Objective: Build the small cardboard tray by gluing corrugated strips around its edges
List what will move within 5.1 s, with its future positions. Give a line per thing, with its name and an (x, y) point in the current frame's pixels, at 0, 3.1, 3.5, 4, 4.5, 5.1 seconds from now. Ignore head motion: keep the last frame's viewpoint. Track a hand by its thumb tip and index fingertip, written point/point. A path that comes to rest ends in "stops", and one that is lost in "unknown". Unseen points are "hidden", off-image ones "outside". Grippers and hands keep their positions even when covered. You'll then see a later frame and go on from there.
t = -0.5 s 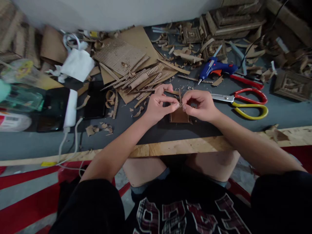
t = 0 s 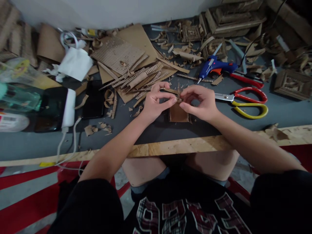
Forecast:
small corrugated cardboard strip: (179, 96) (155, 91) (173, 92) (173, 90) (174, 92) (175, 93)
left hand: (176, 101)/(175, 99) (163, 87)/(162, 93) (170, 96)/(166, 97) (173, 94)/(174, 93) (177, 96)/(175, 93) (177, 94)/(175, 93)
right hand: (179, 105)/(181, 98) (177, 130)/(174, 118) (175, 94)/(173, 88) (174, 99)/(178, 99) (178, 95)/(177, 95) (179, 97)/(176, 97)

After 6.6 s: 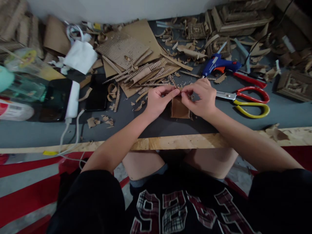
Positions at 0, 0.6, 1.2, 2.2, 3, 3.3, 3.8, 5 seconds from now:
small corrugated cardboard strip: (179, 90) (179, 90) (177, 86) (182, 90) (177, 83) (175, 84) (180, 88) (181, 88)
left hand: (180, 90)/(177, 90) (183, 96)/(181, 96) (180, 92)/(181, 90) (176, 98)/(178, 98) (176, 90)/(172, 93) (178, 90)/(173, 93) (178, 94)/(180, 92) (176, 95)/(177, 95)
right hand: (182, 93)/(181, 94) (184, 99)/(184, 99) (182, 94)/(180, 95) (184, 96)/(186, 99) (192, 83)/(190, 73) (184, 90)/(180, 86) (182, 92)/(179, 92) (182, 94)/(180, 94)

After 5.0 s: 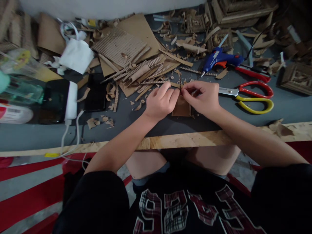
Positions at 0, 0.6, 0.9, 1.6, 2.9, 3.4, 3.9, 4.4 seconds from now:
left hand: (176, 93)/(177, 93) (177, 94)/(177, 96) (177, 93)/(178, 93) (180, 95)/(181, 92) (176, 89)/(176, 95) (173, 86)/(174, 81) (177, 89)/(177, 85) (177, 90)/(176, 78)
right hand: (183, 91)/(180, 92) (183, 92)/(181, 92) (184, 91)/(181, 92) (184, 92)/(183, 94) (179, 93)/(176, 88) (179, 91)/(178, 86) (179, 90)/(178, 86) (182, 92)/(174, 78)

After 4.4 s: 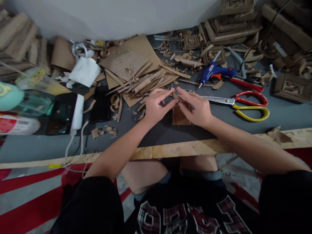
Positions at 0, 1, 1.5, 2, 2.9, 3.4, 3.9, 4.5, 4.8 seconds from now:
small corrugated cardboard strip: (176, 96) (171, 94) (172, 91) (171, 89) (171, 88) (172, 92) (170, 87) stops
red utility knife: (246, 84) (248, 81) (249, 80) (240, 63) (199, 86) (196, 92) (195, 90) (191, 94) (190, 95)
left hand: (177, 101)/(176, 91) (175, 97)/(174, 88) (176, 98)/(172, 83) (171, 94)/(169, 91) (172, 95)/(171, 89) (171, 95)/(169, 95) (170, 92)/(171, 91) (167, 91)/(168, 92) (167, 92)/(167, 91)
right hand: (182, 103)/(173, 91) (221, 79)/(222, 76) (251, 89)/(256, 85) (227, 77)/(229, 75) (203, 94)/(199, 78) (195, 91)/(191, 89) (192, 94)/(190, 90) (188, 95)/(185, 91) (187, 96)/(185, 92)

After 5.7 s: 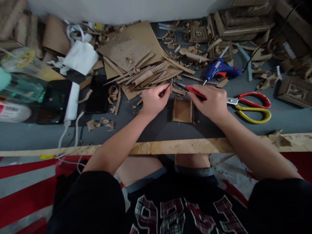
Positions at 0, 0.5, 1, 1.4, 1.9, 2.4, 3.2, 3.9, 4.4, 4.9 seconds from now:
small corrugated cardboard strip: (172, 82) (171, 81) (172, 82) (173, 82) (169, 79) (170, 89) (182, 97) (185, 96) (183, 97) (182, 97)
red utility knife: (192, 90) (191, 92) (193, 91) (192, 91) (197, 90) (237, 60) (261, 81) stops
left hand: (171, 86)/(171, 88) (170, 85)/(171, 89) (172, 85)/(171, 93) (173, 86)/(172, 95) (168, 81)/(170, 87) (169, 86)/(171, 95) (183, 100)/(178, 93) (183, 99)/(184, 94) (180, 96)/(180, 99) (182, 98)/(180, 100)
right hand: (190, 92)/(188, 88) (190, 93)/(188, 88) (190, 93)/(188, 88) (190, 93)/(188, 88) (193, 91)/(192, 87) (229, 72)/(234, 57) (183, 103)/(184, 101) stops

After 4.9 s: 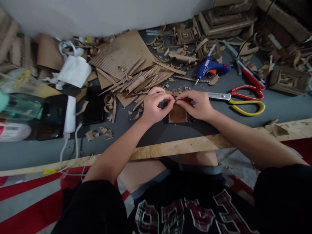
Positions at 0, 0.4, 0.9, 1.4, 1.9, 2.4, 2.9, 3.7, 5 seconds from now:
small corrugated cardboard strip: (175, 99) (175, 99) (177, 104) (183, 90) (176, 95) (178, 94) (178, 98) stops
left hand: (175, 99)/(173, 102) (174, 102)/(172, 105) (173, 102)/(169, 106) (156, 86)/(158, 86) (173, 98)/(174, 91) (171, 97)/(172, 88) (177, 101)/(175, 96) (175, 101)/(176, 97) (171, 98)/(171, 98)
right hand: (177, 103)/(175, 102) (180, 104)/(177, 104) (183, 104)/(181, 105) (192, 91)/(191, 93) (181, 96)/(179, 95) (184, 94)/(183, 96) (181, 97)/(176, 97) (182, 97)/(177, 98) (182, 94)/(178, 96)

